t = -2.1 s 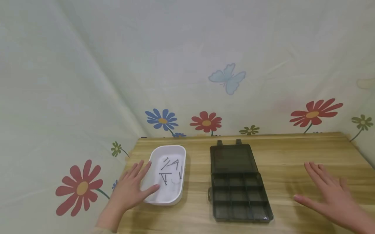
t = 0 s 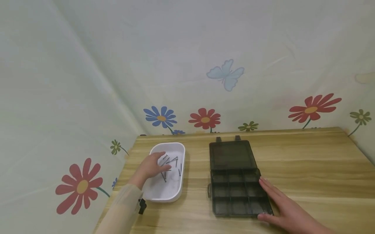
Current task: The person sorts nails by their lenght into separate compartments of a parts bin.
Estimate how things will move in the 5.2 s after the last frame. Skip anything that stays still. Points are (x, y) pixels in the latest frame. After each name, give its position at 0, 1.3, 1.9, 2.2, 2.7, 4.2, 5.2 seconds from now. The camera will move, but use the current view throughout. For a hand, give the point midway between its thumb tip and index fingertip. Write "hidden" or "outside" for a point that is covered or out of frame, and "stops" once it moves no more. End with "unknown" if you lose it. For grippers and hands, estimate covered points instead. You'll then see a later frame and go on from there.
short metal nail: (165, 157) (165, 157) (165, 156) hidden hidden (169, 147) (210, 166)
left hand: (165, 158) (161, 155) (163, 156) (163, 157) (164, 157) (167, 148) (208, 165)

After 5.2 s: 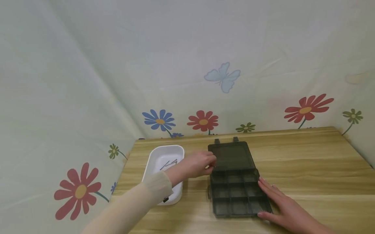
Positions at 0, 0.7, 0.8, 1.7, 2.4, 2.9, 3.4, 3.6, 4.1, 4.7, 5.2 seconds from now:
short metal nail: (210, 167) hidden hidden (220, 181) stops
left hand: (207, 166) (213, 174) (214, 174) (211, 170) (182, 156) (170, 155) (163, 159) (161, 161) (162, 163) stops

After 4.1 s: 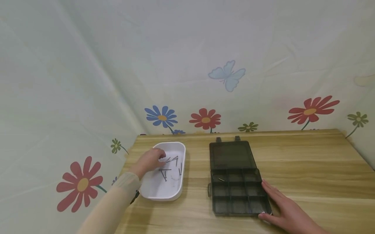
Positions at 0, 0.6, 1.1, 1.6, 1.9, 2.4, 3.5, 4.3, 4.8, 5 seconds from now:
long metal nail: (166, 161) (167, 160) (168, 160) (168, 159) (168, 158) (175, 150) (224, 164) (240, 171) (238, 171) (237, 173)
left hand: (163, 160) (164, 162) (164, 161) (163, 161) (163, 159) (170, 151) (214, 163) (229, 170) stops

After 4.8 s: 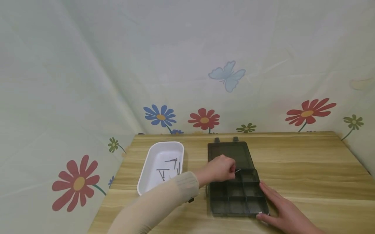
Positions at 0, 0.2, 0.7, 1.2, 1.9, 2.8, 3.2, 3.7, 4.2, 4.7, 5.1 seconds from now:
long metal nail: (237, 171) (235, 173) (231, 179) stops
left hand: (227, 171) (227, 171) (220, 166) (205, 159) (176, 155) (168, 158) (169, 159) (170, 161) (169, 160) (168, 161) (166, 160)

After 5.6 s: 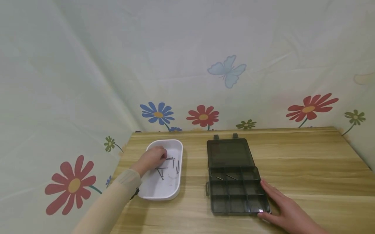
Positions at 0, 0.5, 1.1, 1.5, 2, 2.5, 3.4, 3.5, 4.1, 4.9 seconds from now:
short metal nail: (170, 158) (170, 158) (170, 158) (170, 158) (169, 153) (184, 155) (215, 171) (216, 172) (215, 179) (215, 179)
left hand: (163, 158) (164, 157) (165, 158) (165, 158) (163, 154) (176, 154) (205, 169) (206, 170) (206, 169) (177, 153)

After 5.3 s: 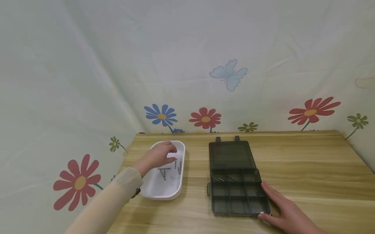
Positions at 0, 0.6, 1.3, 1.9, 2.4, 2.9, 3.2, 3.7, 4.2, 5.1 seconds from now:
long metal nail: (171, 161) (171, 161) (171, 161) (173, 161) (173, 160) (180, 151) (193, 153) (214, 160) (229, 168) (237, 173)
left hand: (173, 155) (168, 159) (169, 160) (169, 161) (168, 159) (175, 151) (187, 152) (209, 159) (223, 166) (228, 171)

